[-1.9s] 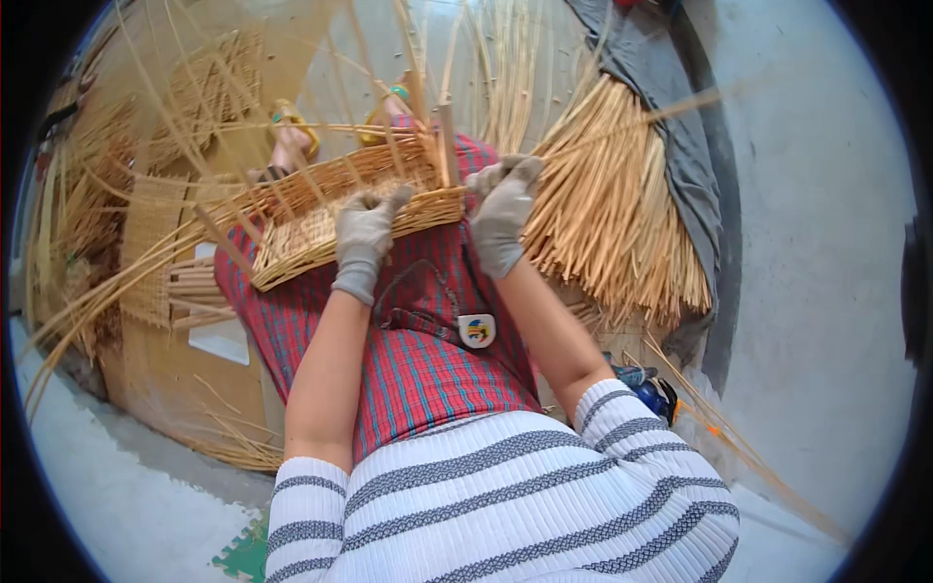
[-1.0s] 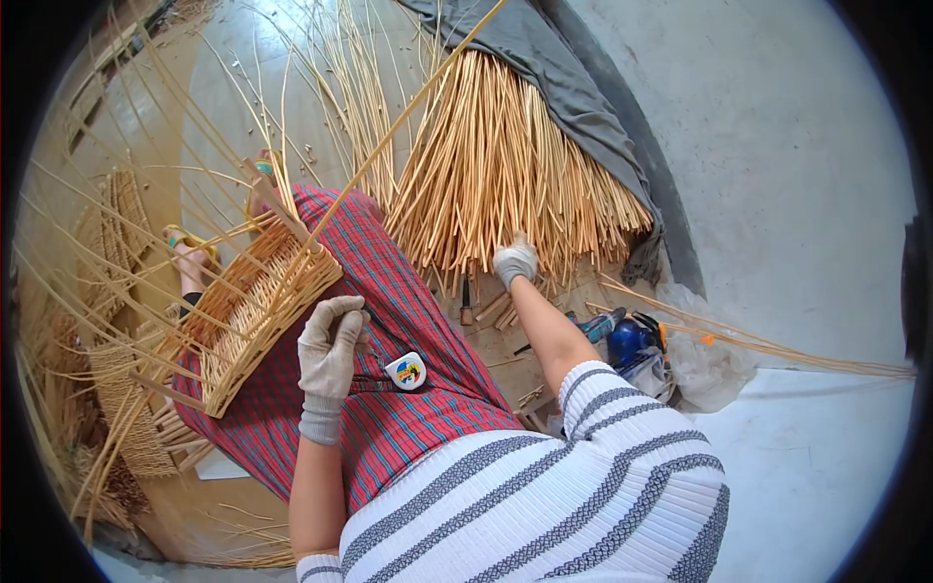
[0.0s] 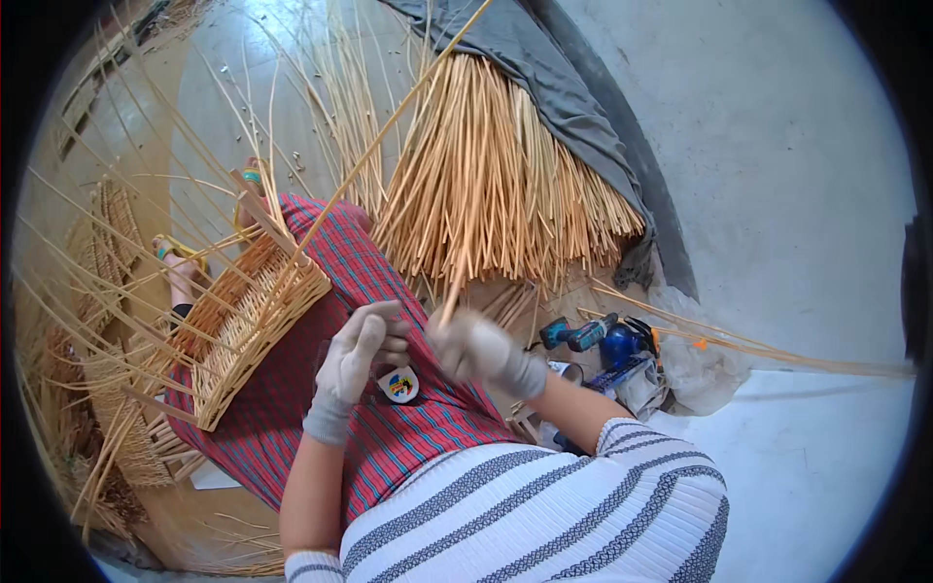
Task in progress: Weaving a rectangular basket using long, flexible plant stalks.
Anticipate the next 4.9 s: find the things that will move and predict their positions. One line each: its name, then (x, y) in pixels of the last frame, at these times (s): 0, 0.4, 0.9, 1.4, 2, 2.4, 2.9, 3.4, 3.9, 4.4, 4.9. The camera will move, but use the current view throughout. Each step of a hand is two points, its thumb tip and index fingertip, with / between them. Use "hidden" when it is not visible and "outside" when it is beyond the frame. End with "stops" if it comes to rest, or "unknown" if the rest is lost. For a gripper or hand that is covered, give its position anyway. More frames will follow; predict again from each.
long willow stalk: (459, 277) (333, 296) (225, 293) (257, 281) (289, 281) (293, 197) (58, 293) (314, 251) (383, 455) (389, 234) (402, 123)
left hand: (381, 319)/(396, 313) (299, 447)/(309, 432) (297, 395)/(311, 400) (262, 372)/(259, 367) (226, 350)/(217, 332) (265, 337)/(264, 334) (239, 322)/(260, 332) (255, 317)/(261, 332) (243, 317)/(255, 329) (221, 333)/(215, 319) (288, 276)/(296, 284)
right hand: (441, 332)/(440, 336) (387, 261)/(353, 231) (286, 244)/(297, 201) (342, 226)/(349, 182) (369, 220)/(374, 204) (338, 212)/(348, 193) (117, 264)/(107, 240) (364, 211)/(335, 241) (300, 343)/(313, 363) (380, 191)/(352, 198) (366, 123)/(364, 141)

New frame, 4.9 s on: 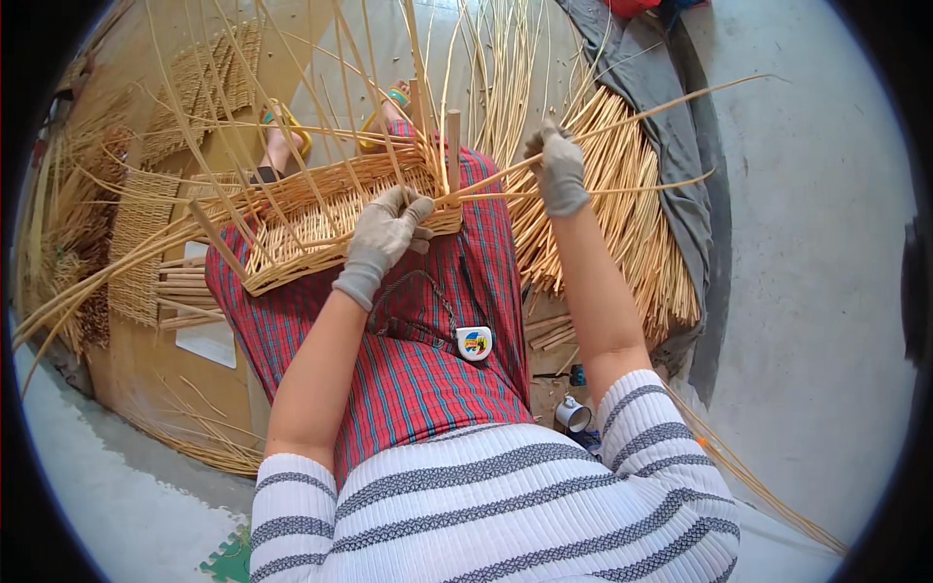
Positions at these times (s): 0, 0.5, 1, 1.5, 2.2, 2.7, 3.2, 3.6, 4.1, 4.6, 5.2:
rectangular wicker basket: (347, 216) (343, 217) (331, 228) (334, 220) stops
white tape measure: (474, 343) (474, 343) (474, 343) (474, 343) (442, 291) (494, 96) (474, 104) (476, 111) (444, 295) (459, 350) (459, 350)
long willow stalk: (598, 133) (375, 58) (584, 96) (584, 96) (584, 96) (584, 96) (584, 96) (584, 96) (582, 85) (581, 77) (618, 168)
left hand: (426, 196)/(424, 207) (419, 194)/(420, 207) (373, 232)/(378, 185) (369, 223)/(380, 189) (414, 298)/(421, 287) (204, 190)/(202, 196) (198, 200)/(204, 185) (197, 205)/(201, 191) (204, 224)/(188, 189) (430, 226)/(426, 159) (433, 216)/(425, 146)
right hand: (550, 113)/(540, 126) (369, 31)/(380, 37) (413, 223)/(413, 159) (407, 221)/(416, 182) (420, 313)/(419, 269) (480, 100)/(494, 91) (470, 108)/(469, 99) (468, 111)/(458, 103) (425, 305)/(428, 295) (545, 101)/(546, 86) (579, 168)/(600, 159)

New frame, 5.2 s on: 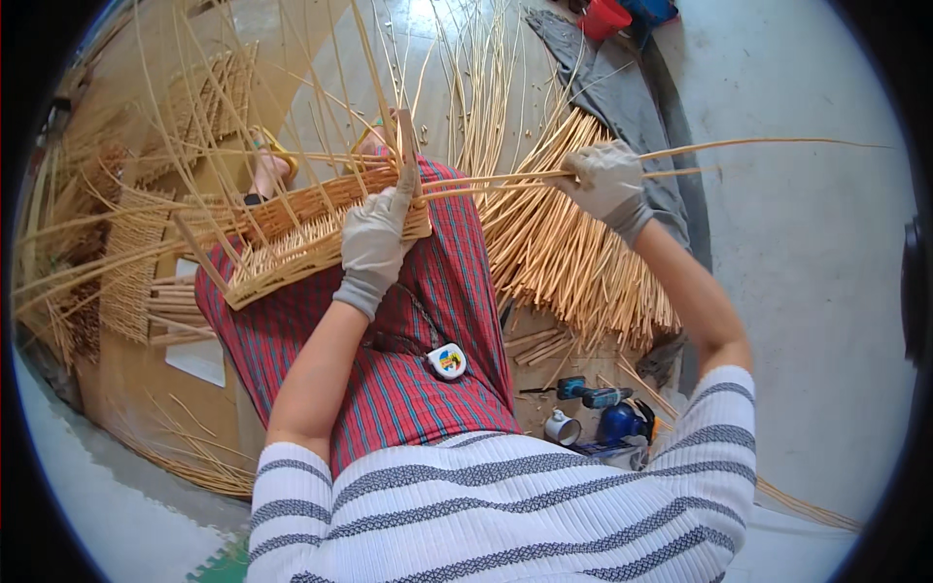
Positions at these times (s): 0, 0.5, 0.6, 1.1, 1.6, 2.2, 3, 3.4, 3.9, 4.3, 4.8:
rectangular wicker basket: (324, 236) (312, 244) (300, 248) (345, 226) (357, 226) (322, 234) (328, 226) stops
long willow stalk: (583, 175) (154, 352) (217, 363) (216, 220) (338, 99) hidden hidden hidden hidden hidden hidden
long willow stalk: hidden hidden hidden hidden hidden hidden (492, 198) (495, 207) (565, 41) (594, 131) (566, 163)
left hand: (416, 233)/(408, 165) (422, 235)/(405, 199) (399, 228)/(390, 205) (273, 180)/(287, 196) (352, 99)/(329, 67) (211, 288)/(203, 277) (409, 277)/(426, 288) (391, 305)/(392, 296) (404, 313)/(411, 310) (339, 295)/(333, 292) (319, 308)/(312, 306)
right hand: (551, 182)/(570, 172) (318, 250)/(293, 210) (335, 180)/(333, 124) (399, 215)/(432, 198) (422, 181)/(435, 180) (445, 217)/(465, 190) (452, 285)/(441, 279) (445, 272)/(431, 264) (439, 97)/(384, 61) (416, 216)/(414, 186) (407, 243)/(406, 222)

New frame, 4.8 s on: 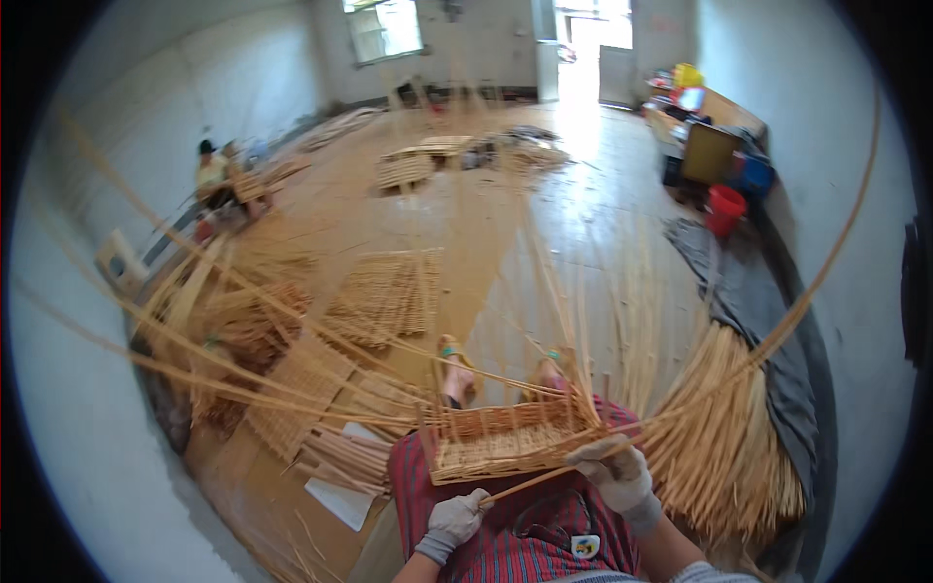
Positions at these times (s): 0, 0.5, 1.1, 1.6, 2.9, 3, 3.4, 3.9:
long willow stalk: (700, 399) (658, 422) (650, 422) (639, 435) (671, 443) (670, 426) (466, 315) (504, 310)
left hand: (492, 500)/(484, 497) (501, 505)/(495, 502) (500, 506)/(494, 503) (493, 501)/(492, 499) (505, 454)/(505, 461) (510, 458)/(509, 463) (502, 449)/(508, 455) (502, 448)/(507, 454)
right hand: (585, 466)/(588, 453) (596, 456)/(603, 446) (583, 456)/(590, 443) (573, 467)/(585, 452) (611, 450)/(617, 445) (606, 439)/(613, 433) (476, 375)/(469, 343) (507, 376)/(510, 368)

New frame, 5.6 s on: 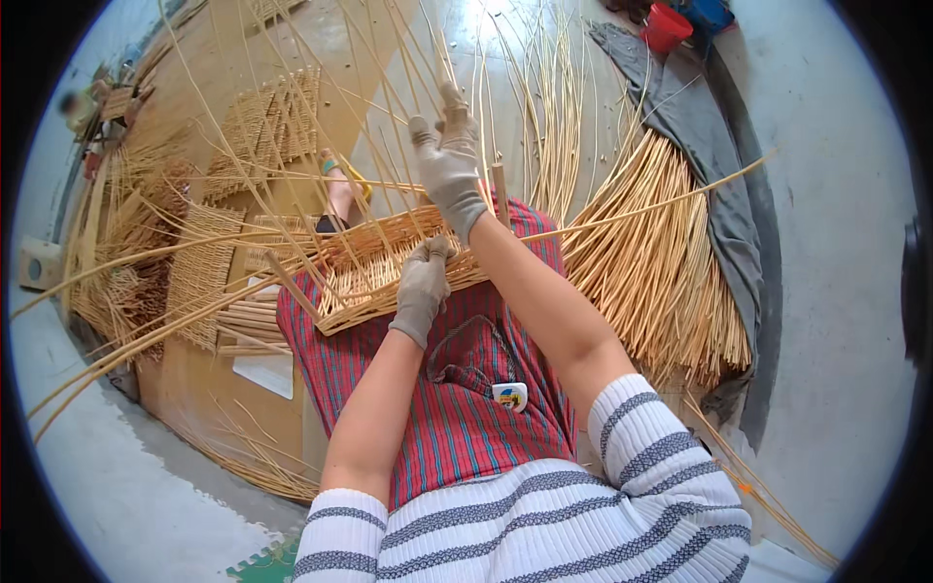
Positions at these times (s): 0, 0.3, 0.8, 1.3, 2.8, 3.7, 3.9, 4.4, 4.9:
long willow stalk: (442, 80) (571, 194) (502, 274) (637, 194) (665, 183) stops
left hand: (443, 232)/(452, 251) (453, 245)/(448, 252) (460, 230)/(429, 233) (460, 273)/(451, 228) (375, 305)/(358, 266) (283, 305)/(295, 290) (286, 305)/(302, 297) (300, 310)/(287, 304) (515, 387)/(511, 389)
right hand: (416, 124)/(458, 96) (536, 201)/(533, 187) (540, 231)/(514, 241) (509, 239)/(509, 242) (410, 303)/(403, 247) (467, 274)/(459, 258) (451, 271)/(448, 261) (510, 292)/(512, 272) (558, 302)/(570, 297)

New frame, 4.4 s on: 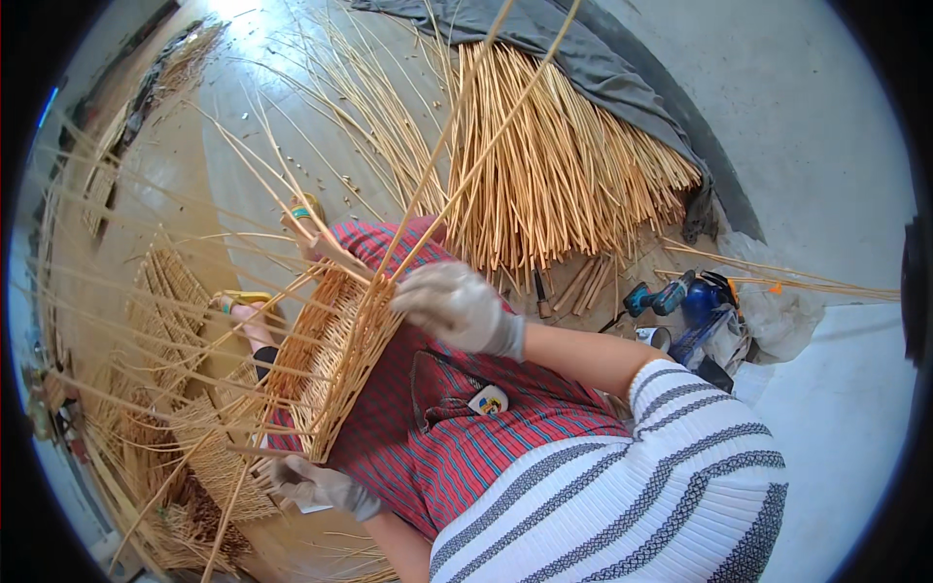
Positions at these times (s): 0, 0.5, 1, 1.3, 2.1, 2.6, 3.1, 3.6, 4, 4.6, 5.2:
long willow stalk: hidden hidden hidden hidden (379, 253) (378, 289) (328, 202) (425, 219) (418, 233) (362, 253) (343, 281)
left hand: (288, 457)/(277, 457) (493, 383)/(492, 385) (472, 373)/(478, 381) (484, 365)/(486, 366) (434, 361)/(404, 338) (375, 457)/(391, 444) (331, 447)/(329, 444) (323, 431)/(304, 429) (321, 433)/(304, 430) (326, 409)/(328, 404) (325, 399)/(329, 399)
right hand: (420, 314)/(406, 300) (485, 263)/(494, 248) (492, 258)/(497, 257) (497, 259)/(501, 259) (436, 287)/(423, 300) (356, 376)/(327, 356) (317, 339)/(299, 323) (376, 310)/(372, 299) (376, 312)/(370, 300) (355, 299)/(350, 286) (324, 345)/(315, 350)

